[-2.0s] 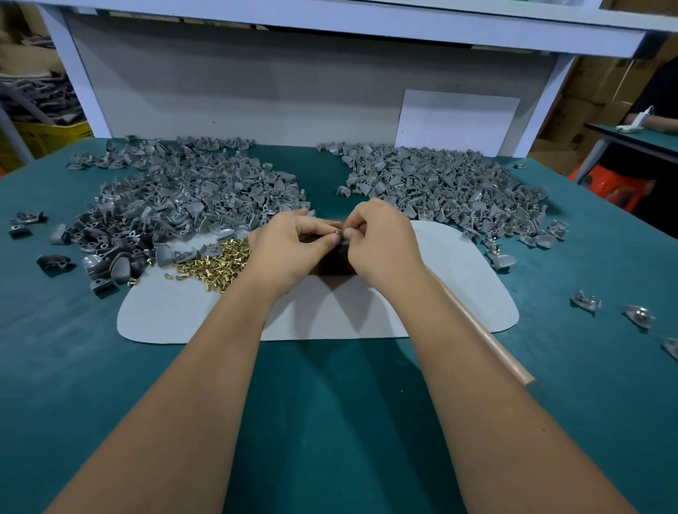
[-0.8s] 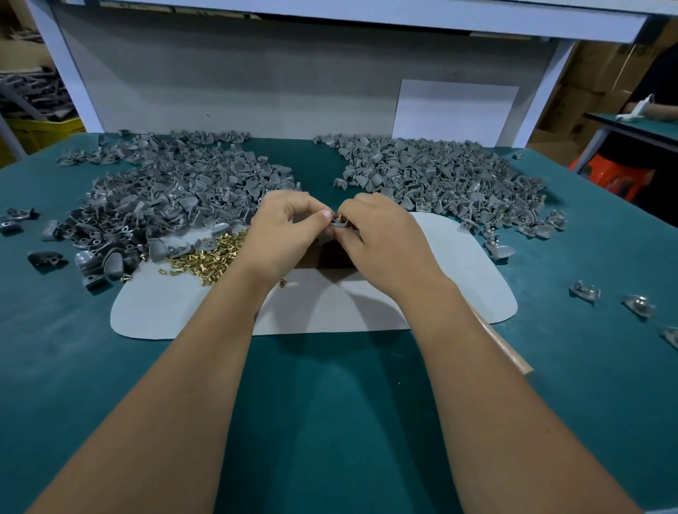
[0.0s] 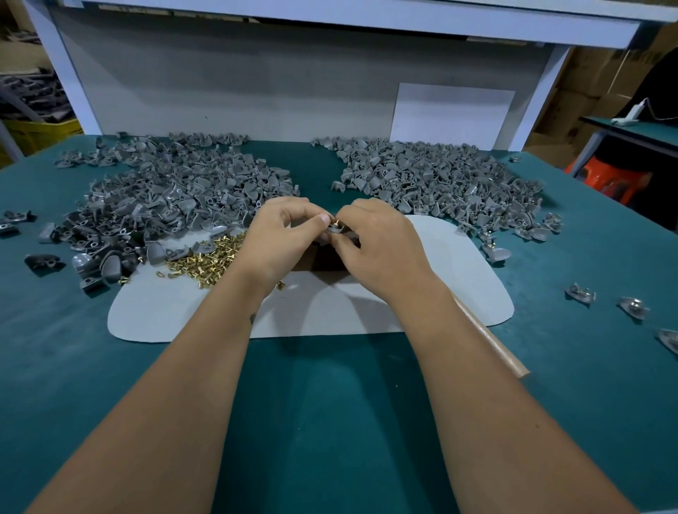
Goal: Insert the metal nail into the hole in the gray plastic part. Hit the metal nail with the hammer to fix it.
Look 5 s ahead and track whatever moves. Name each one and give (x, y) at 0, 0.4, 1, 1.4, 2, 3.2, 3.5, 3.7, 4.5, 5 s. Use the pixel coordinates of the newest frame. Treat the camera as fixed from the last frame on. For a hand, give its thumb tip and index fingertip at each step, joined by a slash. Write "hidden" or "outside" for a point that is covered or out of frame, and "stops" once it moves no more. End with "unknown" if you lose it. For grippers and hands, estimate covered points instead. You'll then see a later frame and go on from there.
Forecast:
hammer with wooden handle: (460, 304) (460, 304) (460, 304) (439, 284) (471, 249) (463, 248) (459, 247) (460, 265) (442, 277) (441, 284)
gray plastic part: (335, 228) (338, 226) (341, 224) (344, 227) (336, 229) (336, 226) (336, 226) (335, 228) (333, 224) (339, 210)
small brass nail: (338, 224) (338, 220) (341, 218) (343, 223) (336, 226) (336, 224) (336, 224) (336, 223) (333, 220) (339, 205)
left hand: (328, 219)/(339, 233) (327, 217)/(342, 224) (329, 215)/(340, 220) (334, 221)/(336, 217) (328, 226)/(331, 220) (332, 221)/(332, 223) (329, 221)/(327, 219) (330, 219)/(328, 219) (326, 217)/(331, 219) (328, 205)/(336, 204)
right hand: (333, 230)/(349, 238) (341, 228)/(335, 210) (339, 227)/(335, 202) (406, 267)/(425, 274) (445, 234)/(458, 240) (419, 220)/(397, 174) (414, 217)/(387, 166) (408, 230)/(378, 182) (422, 244)/(424, 253) (396, 211)/(392, 198)

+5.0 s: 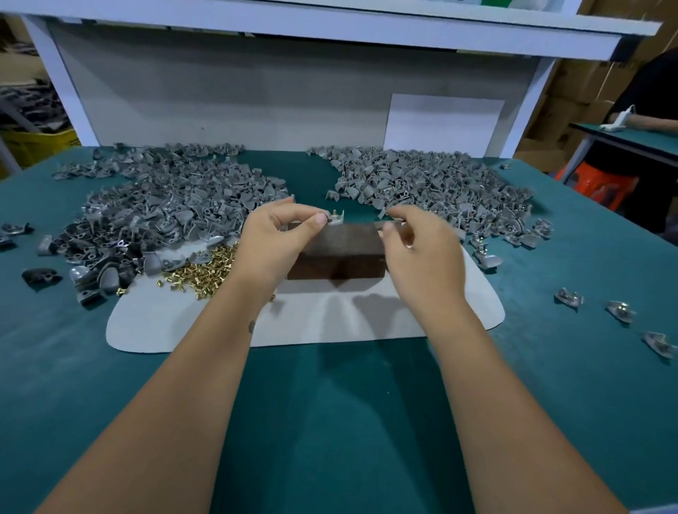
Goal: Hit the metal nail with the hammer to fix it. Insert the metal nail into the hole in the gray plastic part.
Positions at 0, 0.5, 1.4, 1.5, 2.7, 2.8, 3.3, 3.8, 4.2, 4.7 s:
gray plastic part: hidden hidden hidden (224, 238) (278, 204) (280, 197) (330, 235) (337, 239) stops
left hand: (323, 215)/(331, 214) (336, 217)/(349, 211) (208, 235)/(208, 213) (224, 243)/(232, 225) (280, 212)/(279, 187) (282, 210)/(277, 186) (320, 242)/(336, 226) (327, 241)/(337, 226) (335, 230)/(342, 221) (329, 224)/(336, 221)
right hand: (389, 220)/(385, 207) (440, 205)/(437, 206) (296, 248)/(288, 237) (292, 252)/(285, 241) (248, 282)/(252, 280) (258, 263)/(266, 264) (365, 219)/(358, 213) (354, 228)/(346, 202) (345, 226)/(341, 200) (353, 219)/(350, 221)

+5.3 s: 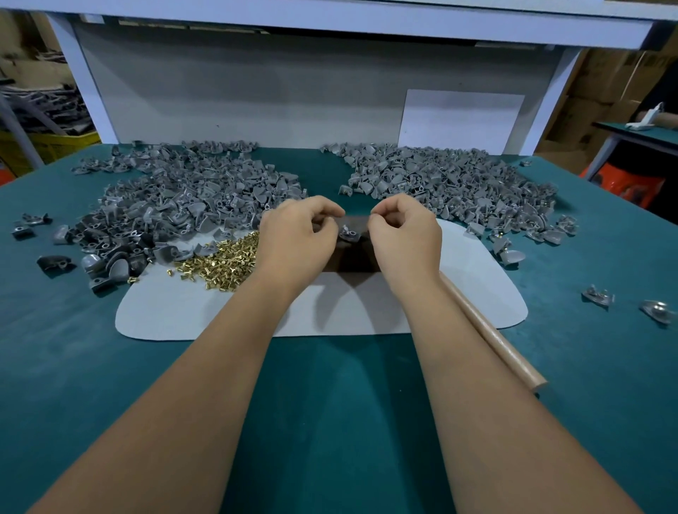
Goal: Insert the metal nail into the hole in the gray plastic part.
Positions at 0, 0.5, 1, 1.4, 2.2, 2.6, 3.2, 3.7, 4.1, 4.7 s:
small brass nail: hidden hidden hidden hidden (361, 215) (350, 218) (352, 221) (351, 226) hidden hidden
left hand: (325, 218)/(347, 212) (355, 217)/(356, 198) (344, 227)/(348, 216) (356, 228)/(346, 219) (341, 225)/(348, 216) (332, 224)/(343, 229) (341, 224)/(348, 219) (351, 228)/(351, 225) stops
right hand: (376, 220)/(369, 216) (374, 217)/(369, 214) (372, 216)/(365, 213) (373, 212)/(365, 210) (365, 215)/(358, 213) (357, 220)/(350, 219) (357, 219)/(348, 218) (357, 227)/(348, 224) (357, 227)/(347, 225) (346, 223)/(353, 231)

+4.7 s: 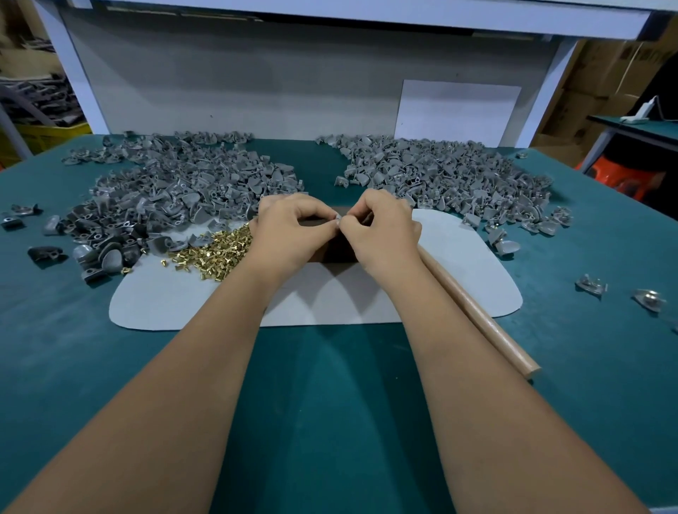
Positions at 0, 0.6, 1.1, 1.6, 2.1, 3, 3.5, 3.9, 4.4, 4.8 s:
gray plastic part: (339, 223) (342, 221) (340, 213) (342, 213) (343, 213) (342, 211) (326, 216) (337, 221) stops
left hand: (345, 220)/(347, 216) (345, 219)/(346, 216) (329, 205)/(337, 209) (331, 210)/(337, 216) (332, 209)/(341, 214) (330, 207)/(339, 209) (319, 204)/(327, 209) (341, 207)/(339, 215) (338, 212)/(339, 208) (336, 213)/(336, 206)
right hand: (342, 214)/(349, 222) (349, 216)/(345, 219) (347, 219)/(340, 184) (337, 219)/(335, 212) (343, 217)/(333, 213) (338, 212)/(334, 199) (333, 220)/(318, 205) (340, 213)/(336, 213) (346, 216)/(341, 220) (341, 214)/(339, 220)

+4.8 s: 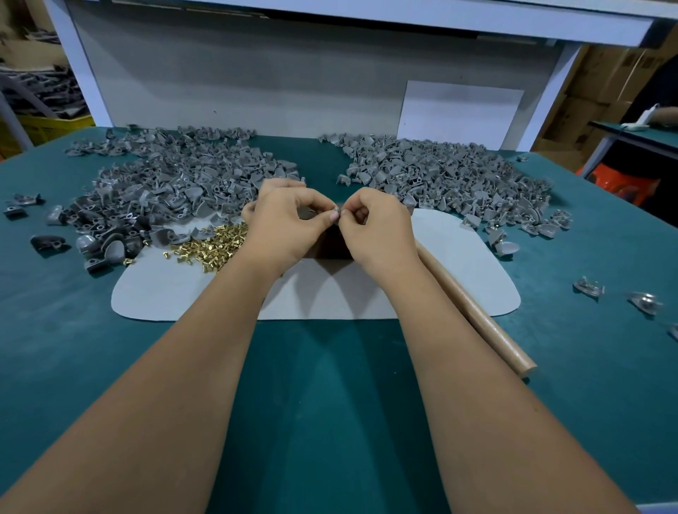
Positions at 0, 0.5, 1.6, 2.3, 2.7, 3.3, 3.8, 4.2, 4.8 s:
right hand: (344, 211)/(341, 216) (345, 211)/(341, 215) (355, 201)/(347, 206) (348, 204)/(349, 212) (357, 207)/(350, 215) (389, 203)/(374, 197) (385, 199)/(369, 192) (349, 207)/(344, 211) (344, 208)/(344, 214)

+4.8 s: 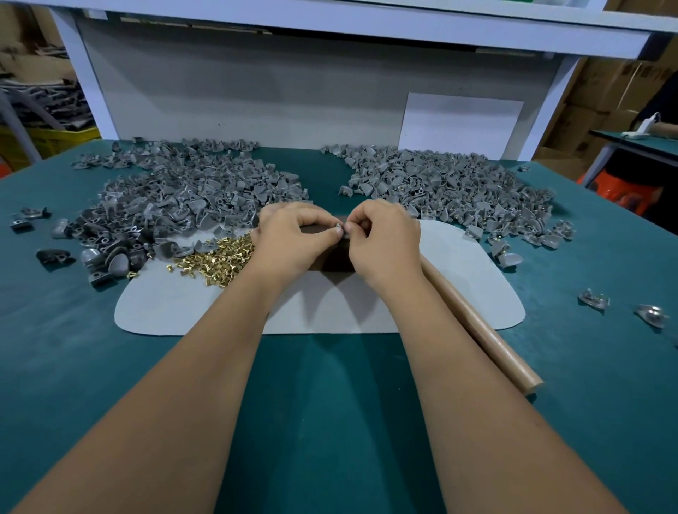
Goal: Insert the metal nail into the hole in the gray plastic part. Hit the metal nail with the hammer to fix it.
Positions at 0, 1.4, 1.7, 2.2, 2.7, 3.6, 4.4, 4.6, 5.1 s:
hammer with wooden handle: (451, 297) (443, 286) (479, 244) (470, 254) (432, 269) (477, 254) (474, 265) (467, 272) (463, 236)
left hand: (345, 225)/(345, 219) (344, 226)/(341, 224) (343, 228)/(341, 224) (343, 226)/(343, 226) (341, 233)/(341, 232) (340, 229)/(341, 228) (346, 227)/(343, 230) (346, 229)/(346, 233) (344, 227)/(341, 229)
right hand: (346, 221)/(346, 227) (417, 265)/(421, 254) (451, 219)/(452, 207) (425, 222)/(414, 175) (408, 232)/(402, 213) (433, 219)/(419, 171) (421, 230)/(400, 175) (416, 232)/(399, 179) (418, 197)/(404, 157)

